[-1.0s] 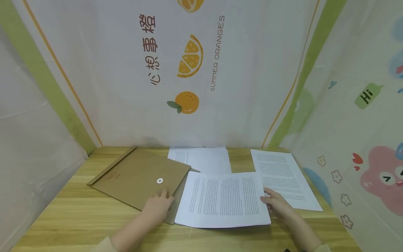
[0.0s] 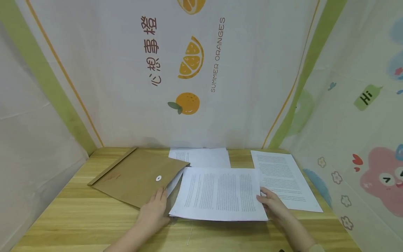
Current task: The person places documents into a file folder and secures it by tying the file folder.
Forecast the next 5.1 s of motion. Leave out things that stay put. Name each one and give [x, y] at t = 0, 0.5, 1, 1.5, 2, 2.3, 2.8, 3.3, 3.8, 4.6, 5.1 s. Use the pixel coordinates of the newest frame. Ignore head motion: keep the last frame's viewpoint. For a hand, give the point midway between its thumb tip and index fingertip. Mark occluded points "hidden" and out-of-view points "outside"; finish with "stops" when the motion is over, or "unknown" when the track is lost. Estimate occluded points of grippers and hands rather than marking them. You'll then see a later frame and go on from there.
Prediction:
brown string-tie file folder: [140, 177] [139, 177] [140, 177] [139, 177] [140, 177] [140, 178] [142, 177] [139, 177] [138, 179] [130, 184] [127, 186]
stack of printed white papers: [220, 193] [215, 185] [213, 185] [202, 184] [191, 189] [184, 187] [181, 188] [179, 187] [176, 185] [174, 176] hidden
right hand: [253, 192] [247, 186] [245, 186] [236, 187] [218, 194] [210, 199] [191, 193] [181, 192] [175, 187] [167, 184] [166, 184]

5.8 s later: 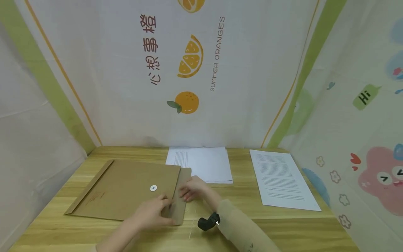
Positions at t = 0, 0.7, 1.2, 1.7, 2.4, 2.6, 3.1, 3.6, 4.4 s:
thick stack of printed white papers: [199, 164] [199, 164] [199, 164] [199, 163] [201, 164] [200, 164] [205, 161] [205, 148] [215, 141]
left hand: [171, 212] [162, 160] [165, 154] [167, 151] [169, 157] [168, 157] [171, 155] [170, 144] [173, 156]
right hand: [176, 190] [217, 160] [226, 155] [230, 157] [229, 160] [228, 160] [232, 161] [235, 152] [245, 151]

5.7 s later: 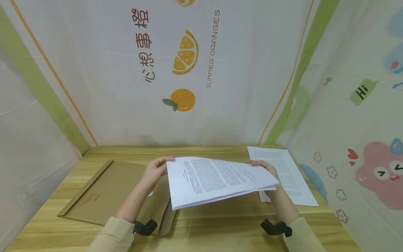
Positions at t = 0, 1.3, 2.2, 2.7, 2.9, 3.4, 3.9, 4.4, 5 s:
thick stack of printed white papers: [218, 178] [203, 182] [201, 191] [209, 200] [211, 202] [218, 203] [217, 197] [211, 194] [193, 192]
left hand: [170, 162] [167, 167] [161, 174] [159, 189] [162, 198] [162, 204] [162, 213] [164, 210] [172, 211]
right hand: [249, 164] [238, 181] [235, 195] [242, 198] [244, 200] [252, 198] [251, 194] [245, 188] [226, 195]

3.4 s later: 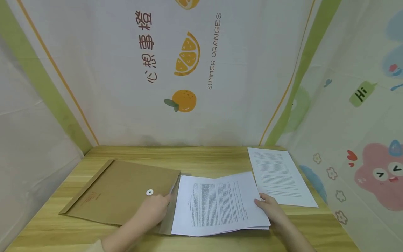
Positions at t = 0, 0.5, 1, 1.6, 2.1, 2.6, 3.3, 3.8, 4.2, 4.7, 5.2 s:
brown string-tie file folder: [126, 193] [125, 192] [128, 191] [133, 189] [134, 189] [134, 190] [135, 189] stops
thick stack of printed white papers: [219, 203] [217, 197] [212, 194] [193, 192] [185, 192] [182, 193] [181, 193] [179, 190] [179, 188] [183, 188] hidden
left hand: [163, 204] [163, 212] [164, 209] [172, 210] [174, 210] [173, 210] [174, 210] [175, 211] [175, 211] [179, 214] [188, 209]
right hand: [252, 198] [251, 195] [245, 189] [226, 195] [206, 195] [203, 188] [188, 186] [177, 185] [177, 186] [184, 186] [196, 184]

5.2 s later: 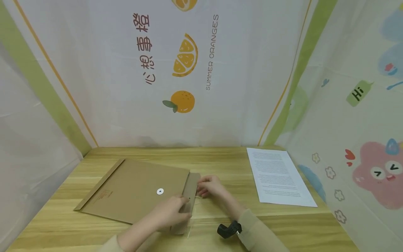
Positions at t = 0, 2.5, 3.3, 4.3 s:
thin stack of printed white papers: [277, 174] [266, 177] [261, 174] [246, 164]
left hand: [187, 209] [246, 185] [236, 184] [209, 163]
right hand: [195, 185] [292, 185] [281, 185] [272, 168]

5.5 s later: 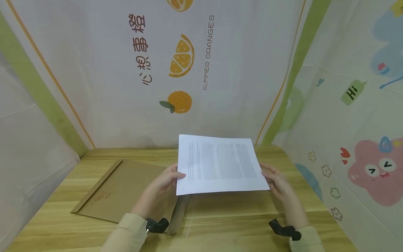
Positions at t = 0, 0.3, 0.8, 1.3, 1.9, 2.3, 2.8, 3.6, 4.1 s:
brown string-tie file folder: [135, 193] [135, 193] [135, 193] [135, 193] [134, 193] [133, 191] [133, 190] [141, 189] [143, 188]
thin stack of printed white papers: [219, 162] [220, 169] [222, 174] [227, 183] [229, 188] [227, 191] [223, 192] [217, 187] [200, 190]
left hand: [185, 170] [183, 174] [172, 173] [173, 198] [166, 208] [169, 207] [170, 209] [178, 206] [182, 206]
right hand: [258, 169] [252, 175] [253, 177] [259, 183] [259, 189] [257, 192] [253, 189] [245, 188] [229, 191]

